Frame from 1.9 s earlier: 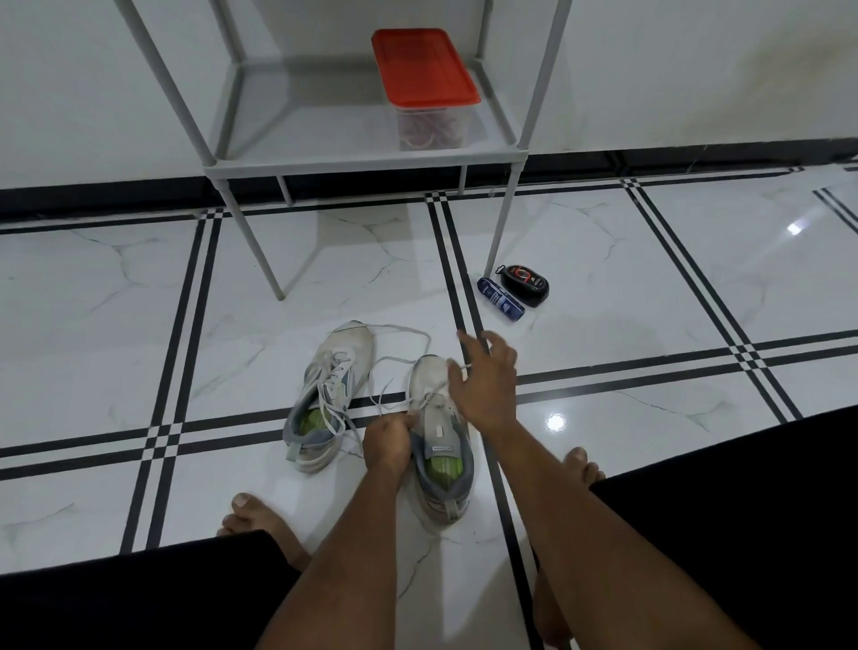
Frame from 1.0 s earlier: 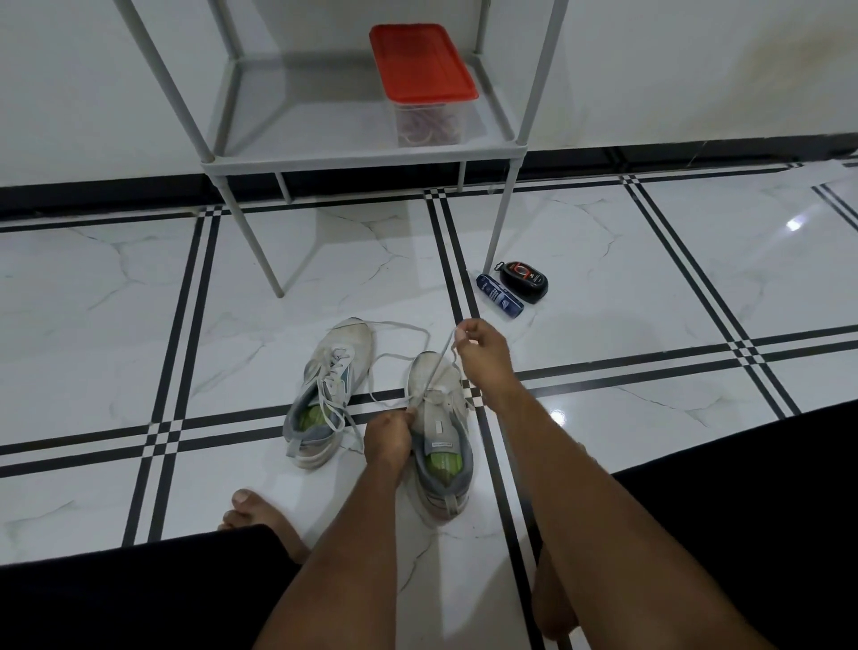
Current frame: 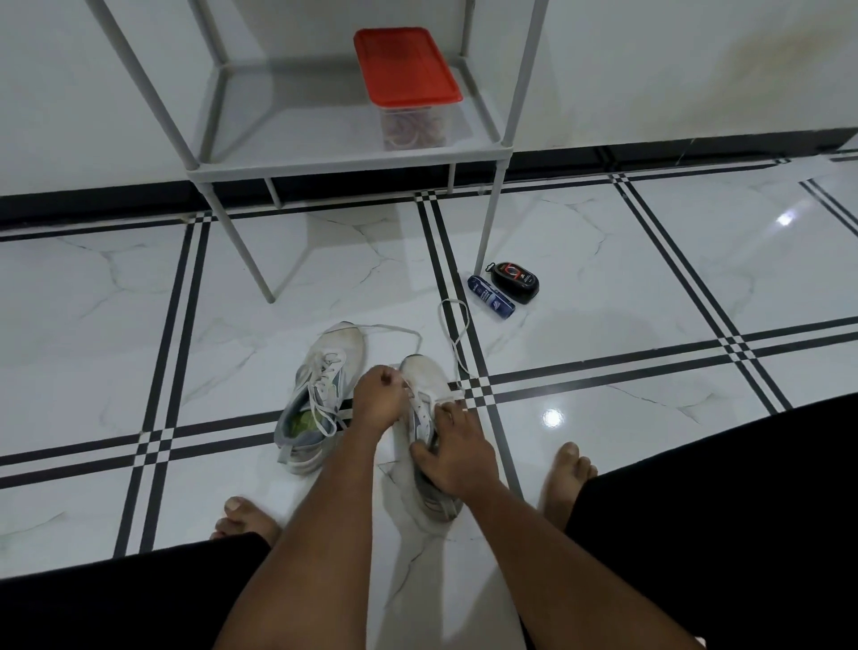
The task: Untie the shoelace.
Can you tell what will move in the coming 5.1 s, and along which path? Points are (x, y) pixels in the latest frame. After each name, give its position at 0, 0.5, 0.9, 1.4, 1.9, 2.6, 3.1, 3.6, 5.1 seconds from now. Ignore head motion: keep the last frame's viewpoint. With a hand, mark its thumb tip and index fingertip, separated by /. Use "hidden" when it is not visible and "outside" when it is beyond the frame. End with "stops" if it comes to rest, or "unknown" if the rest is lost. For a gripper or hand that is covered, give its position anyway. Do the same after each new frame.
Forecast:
white shoelace: (413, 385) (421, 389) (405, 364) (390, 353) (398, 350) (402, 373) (406, 393) (396, 412) (420, 352)
left hand: (391, 376)/(401, 388) (420, 400)/(410, 403) (405, 341)/(393, 360) (380, 321)/(385, 343) (378, 326)/(384, 333) (413, 400)/(405, 392) (395, 393)/(396, 401) (377, 409)/(387, 419) (369, 322)/(391, 323)
right hand: (417, 441)/(436, 413) (420, 432)/(437, 412) (420, 433)/(440, 407) (419, 433)/(439, 406) (420, 432)/(439, 409) (418, 428)/(437, 409) (417, 431)/(435, 407) (422, 428)/(436, 402) (437, 334)/(439, 357)

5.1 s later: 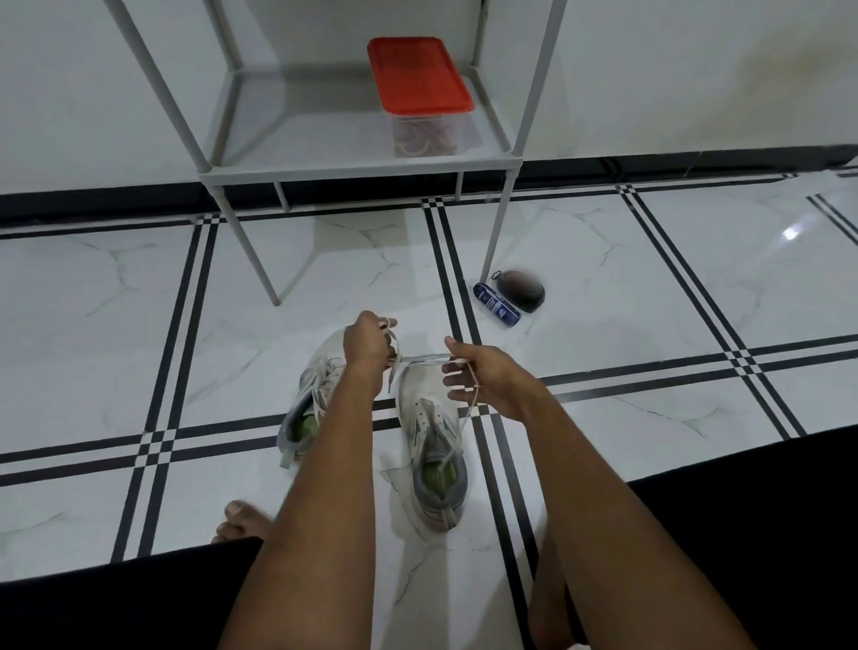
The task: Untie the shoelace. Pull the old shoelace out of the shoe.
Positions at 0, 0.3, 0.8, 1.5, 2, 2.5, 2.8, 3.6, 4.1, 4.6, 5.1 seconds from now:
white and gray sneaker with green insole: (433, 445) (433, 445) (433, 445) (429, 443) (376, 456) (278, 513) stops
white and gray sneaker with green insole: (312, 398) (312, 398) (312, 398) (323, 401) (319, 415) (305, 434) (307, 434) (316, 432) (328, 437) (336, 436) (339, 435)
white shoelace: (426, 359) (484, 369) (506, 365) (494, 376) stops
white shoelace: (322, 386) (322, 386) (322, 386) (322, 386) (322, 386) (304, 422) (304, 413) (321, 416) (325, 414) (342, 414) (332, 386)
left hand: (376, 328)/(398, 329) (464, 370)/(475, 386) (505, 359)/(501, 340) (364, 375)/(366, 365) (328, 445)/(303, 422) (284, 452)/(280, 444) (286, 450)/(286, 445) (311, 425)/(307, 414) (314, 423)/(318, 419) (334, 418)/(335, 414) (334, 425)/(335, 413)
right hand: (444, 341)/(446, 364) (486, 337)/(476, 354) (527, 339)/(533, 337) (385, 450)/(436, 403) (386, 446)/(421, 408) (306, 466)/(327, 453) (313, 415)/(327, 428) (335, 426)/(342, 428) (329, 427)/(335, 420) (350, 416)/(357, 427) (342, 351)/(336, 346)

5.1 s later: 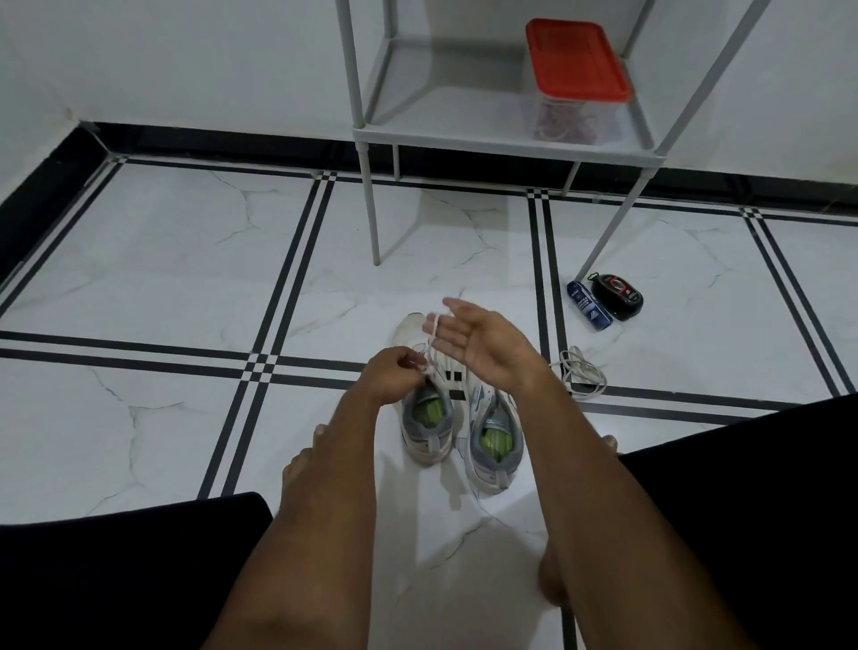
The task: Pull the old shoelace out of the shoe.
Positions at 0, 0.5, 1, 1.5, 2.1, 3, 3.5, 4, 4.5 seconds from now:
white and gray sneaker with green insole: (495, 422) (495, 422) (495, 422) (495, 422) (495, 422) (540, 392) stops
white shoelace: (432, 346) (430, 362) (374, 360) (420, 366) (431, 364) (429, 367) (431, 375) (428, 381) (420, 371)
left hand: (422, 382)/(425, 372) (412, 353)/(419, 369) (323, 315)/(323, 314) (426, 394)/(406, 389) (420, 395)/(401, 394) (427, 393)/(419, 396) (416, 391)/(418, 401) (406, 399)/(409, 391) (393, 405)/(392, 402)
right hand: (451, 314)/(443, 309) (435, 395)/(442, 396) (442, 408)/(436, 374) (432, 368)/(438, 387) (471, 316)/(487, 295) (487, 381)/(502, 358) (447, 382)/(458, 368) (434, 391)/(429, 379) (425, 374)/(425, 361)

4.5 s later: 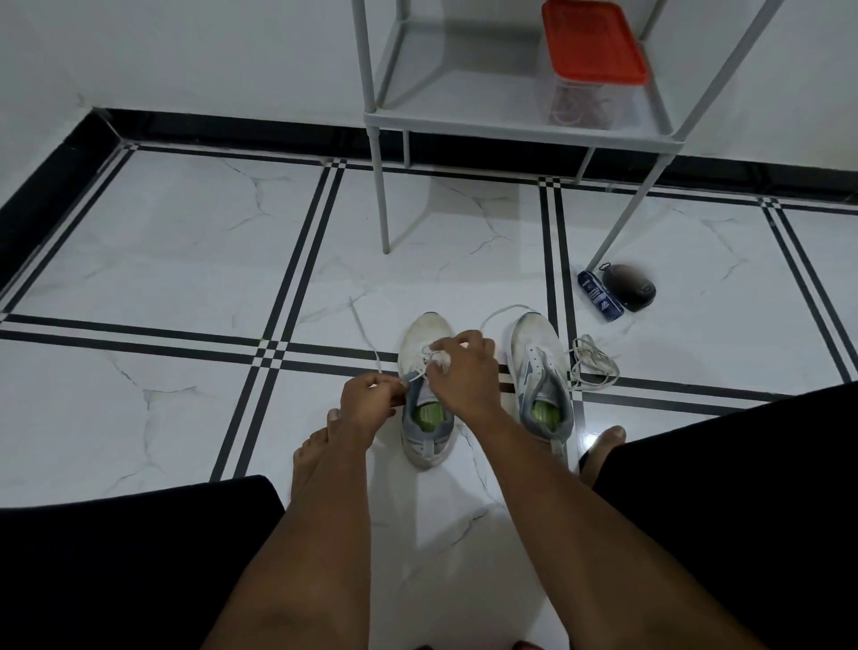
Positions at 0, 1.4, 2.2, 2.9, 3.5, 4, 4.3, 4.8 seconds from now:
white shoelace: (429, 359) (447, 342) (435, 356) (434, 360) (429, 362) (434, 362) (417, 366) (437, 365)
left hand: (402, 392)/(401, 389) (405, 389)/(402, 389) (406, 390)/(404, 392) (412, 387)/(405, 374) (383, 366)/(383, 375) (420, 361)/(417, 364) (378, 340)/(360, 332) (440, 384)/(441, 376)
right hand: (434, 362)/(434, 349) (485, 295)/(484, 289) (423, 324)/(432, 318) (438, 319)/(509, 296) (461, 391)/(467, 405) (458, 387)/(463, 402) stops

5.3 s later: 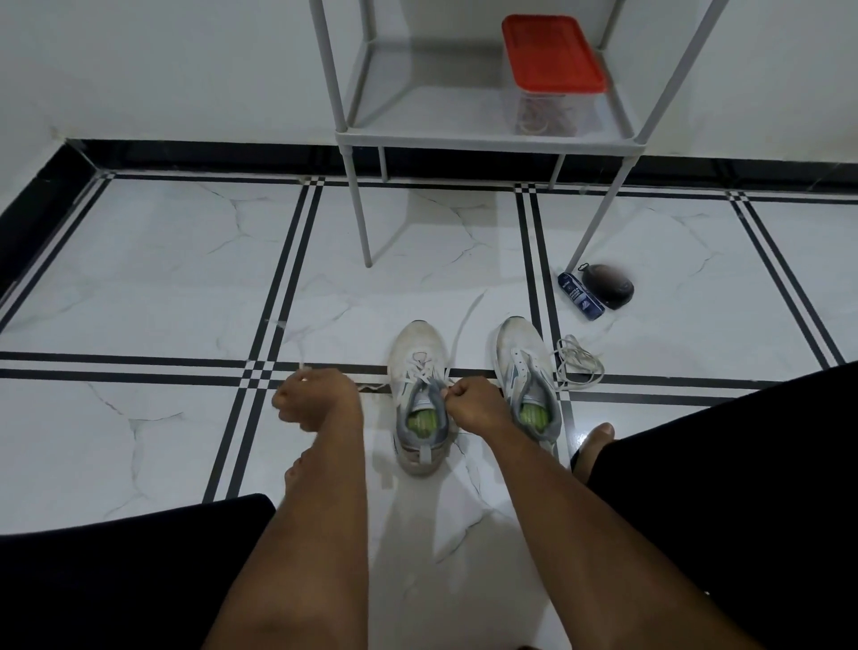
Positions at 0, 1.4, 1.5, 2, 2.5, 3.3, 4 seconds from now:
white shoelace: (386, 385) (418, 376) (421, 375) (416, 376) (393, 387) (392, 384) (421, 379)
left hand: (310, 372)/(307, 379) (428, 398)/(419, 382) (424, 391)/(419, 387) (424, 392)/(411, 371) (328, 371)/(317, 380) (362, 362)/(328, 362) (394, 391)/(398, 394)
right hand: (450, 396)/(458, 413) (446, 389)/(448, 402) (445, 390)/(446, 401) (448, 393)/(449, 406) (451, 396)/(456, 411) (452, 397)/(456, 408) (419, 393)/(423, 383)

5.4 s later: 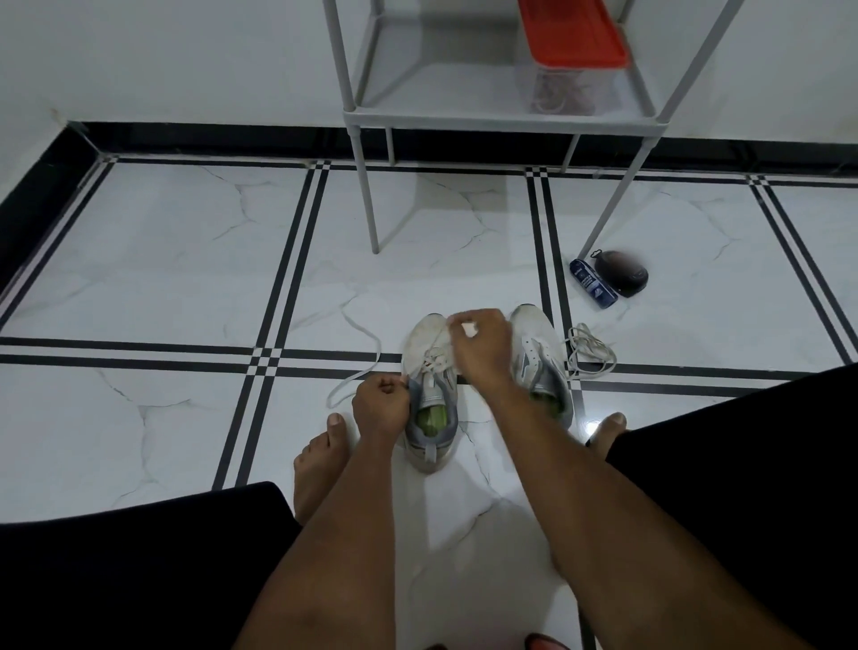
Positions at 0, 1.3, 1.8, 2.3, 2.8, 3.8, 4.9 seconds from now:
white shoelace: (442, 352) (431, 364) (436, 363) (433, 362) (433, 365) (417, 358) (429, 368)
left hand: (399, 387)/(406, 384) (409, 382)/(402, 371) (437, 373)/(430, 378) (436, 376)/(432, 371) (435, 379)/(425, 359) (399, 345)/(397, 347) (402, 377)/(403, 393)
right hand: (456, 323)/(448, 323) (440, 381)/(463, 364) (449, 379)/(458, 394) (452, 383)/(456, 393) (452, 380)/(459, 391) (460, 385)/(462, 391) (430, 379)/(429, 381)

